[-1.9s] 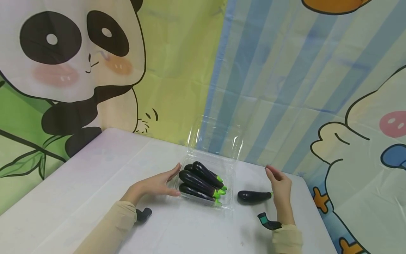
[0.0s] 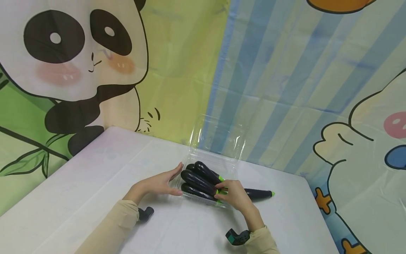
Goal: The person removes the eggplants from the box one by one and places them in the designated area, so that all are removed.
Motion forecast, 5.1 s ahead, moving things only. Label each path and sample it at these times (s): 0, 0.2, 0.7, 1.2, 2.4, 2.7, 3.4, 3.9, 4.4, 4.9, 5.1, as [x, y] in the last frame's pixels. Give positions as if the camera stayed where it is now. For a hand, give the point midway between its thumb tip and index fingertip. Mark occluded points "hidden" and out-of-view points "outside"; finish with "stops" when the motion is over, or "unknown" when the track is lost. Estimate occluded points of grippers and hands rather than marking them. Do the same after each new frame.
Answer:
dark purple eggplant: [199, 181] [199, 181] [199, 181] [200, 180] [202, 178] [204, 179] [204, 179] [202, 180] [202, 180] [210, 176] [220, 171]
right hand: [213, 193] [213, 194] [213, 192] [214, 189] [219, 183] [222, 183] [223, 185] [220, 186] [220, 185] [229, 181] [241, 177]

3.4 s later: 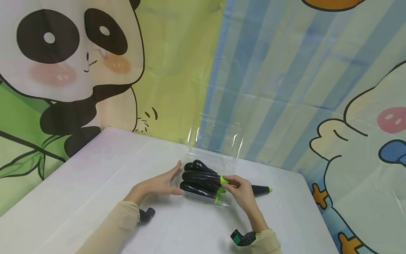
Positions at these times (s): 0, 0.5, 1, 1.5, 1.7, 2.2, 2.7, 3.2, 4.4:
dark purple eggplant: [202, 178] [201, 178] [202, 178] [212, 174] [225, 169] [254, 163] [265, 172] [262, 171] [257, 174]
right hand: [221, 183] [218, 184] [218, 183] [228, 179] [239, 174] [266, 171] [278, 178] [276, 179] [273, 181]

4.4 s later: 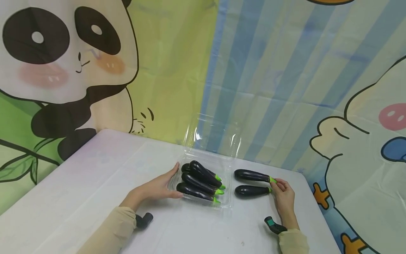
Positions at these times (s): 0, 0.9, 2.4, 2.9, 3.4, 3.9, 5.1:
dark purple eggplant: [253, 176] [253, 180] [250, 182] [249, 185] [246, 188] stops
right hand: [272, 181] [274, 182] [272, 184] [272, 186] [273, 180] [237, 178] [218, 194]

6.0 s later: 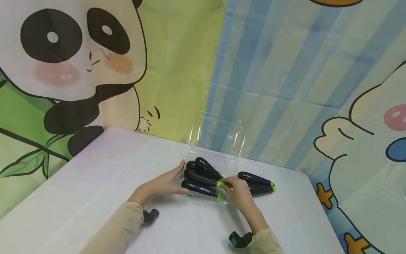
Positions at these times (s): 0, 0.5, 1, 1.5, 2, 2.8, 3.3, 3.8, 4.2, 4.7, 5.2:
dark purple eggplant: [202, 179] [204, 178] [216, 177] [226, 174] [238, 174] [258, 173] [262, 171] [263, 171] [263, 169] [259, 170] [256, 171]
right hand: [219, 185] [221, 182] [236, 175] [247, 173] [261, 174] [278, 177] [280, 178] [281, 177] [279, 175] [275, 174] [273, 175]

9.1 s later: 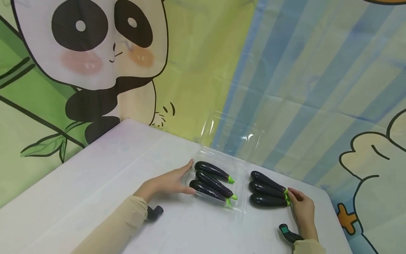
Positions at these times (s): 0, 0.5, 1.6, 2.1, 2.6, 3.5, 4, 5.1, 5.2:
right hand: [289, 191] [289, 191] [291, 173] [257, 174] [237, 187] [231, 195] stops

